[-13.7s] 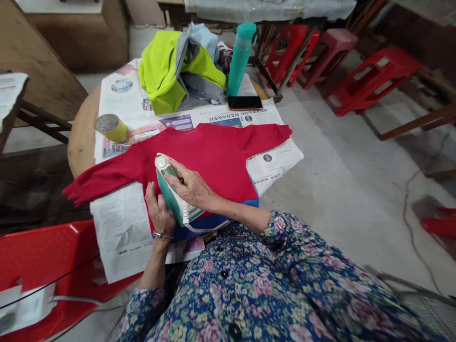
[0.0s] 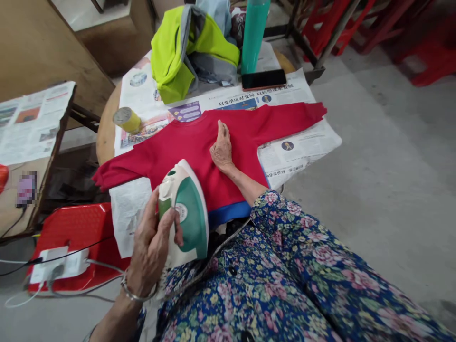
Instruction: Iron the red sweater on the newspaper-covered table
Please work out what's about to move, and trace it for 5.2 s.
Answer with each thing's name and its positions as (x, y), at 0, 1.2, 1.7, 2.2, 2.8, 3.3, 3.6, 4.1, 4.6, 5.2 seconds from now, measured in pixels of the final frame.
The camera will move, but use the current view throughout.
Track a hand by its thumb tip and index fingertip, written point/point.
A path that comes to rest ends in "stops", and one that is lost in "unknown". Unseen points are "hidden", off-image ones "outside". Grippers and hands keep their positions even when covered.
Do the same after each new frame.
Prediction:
white and teal iron: (182, 215) (175, 164) (190, 177) (243, 199) (252, 161) (239, 149) (231, 129) (260, 176) (257, 154) (311, 127)
left hand: (176, 204)/(173, 186) (163, 170)/(165, 158) (163, 166)/(164, 154) (164, 163)/(164, 152) (193, 158)/(192, 145) (220, 159)/(220, 144) (219, 157)/(219, 141) (218, 156)/(222, 143) (224, 161)/(220, 144) (226, 167)/(220, 146)
right hand: (216, 145)/(213, 120) (161, 146)/(164, 127) (169, 178)/(173, 146) (238, 198)/(235, 163) (238, 153)/(243, 130) (232, 140)/(227, 115) (220, 115)/(213, 100) (250, 164)/(248, 137) (249, 144)/(243, 120) (313, 107)/(310, 98)

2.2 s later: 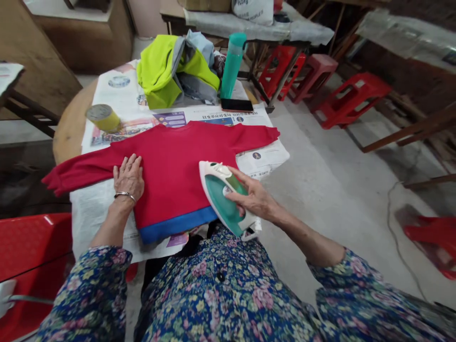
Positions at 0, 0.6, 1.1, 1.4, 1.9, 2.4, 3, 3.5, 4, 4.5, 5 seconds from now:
white and teal iron: (227, 198) (232, 166) (221, 156) (215, 139) (240, 178) (237, 160) (273, 143) (254, 144) (264, 140) (251, 147) (249, 155)
left hand: (145, 166)/(144, 156) (176, 163)/(175, 152) (203, 166)/(202, 152) (202, 164)/(201, 150) (201, 163)/(204, 151) (206, 168)/(202, 153) (207, 173)/(202, 155) (209, 174)/(202, 155) (210, 174)/(204, 156) (211, 174)/(206, 157) (220, 183)/(209, 162)
right hand: (223, 196)/(218, 167) (222, 158)/(225, 140) (217, 147)/(212, 127) (206, 126)/(199, 114) (232, 168)/(229, 146) (231, 151)/(226, 132) (273, 129)/(270, 124) (256, 131)/(251, 122) (260, 131)/(257, 117) (250, 136)/(244, 125) (251, 146)/(246, 125)

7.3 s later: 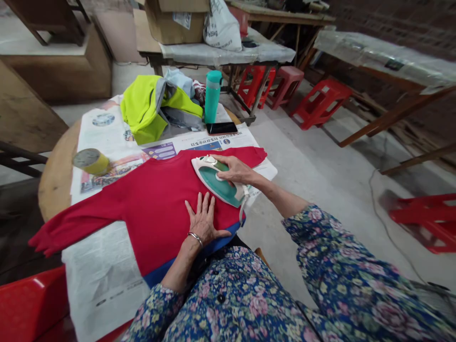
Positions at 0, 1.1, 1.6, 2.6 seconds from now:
white and teal iron: (218, 180) (205, 168) (208, 181) (226, 190)
left hand: (227, 231)/(213, 197) (225, 232)/(223, 212) (225, 231)/(231, 216) (222, 228)/(226, 217)
right hand: (218, 176)/(204, 158) (201, 165)/(188, 153) (206, 179)/(188, 161) (223, 184)/(212, 167)

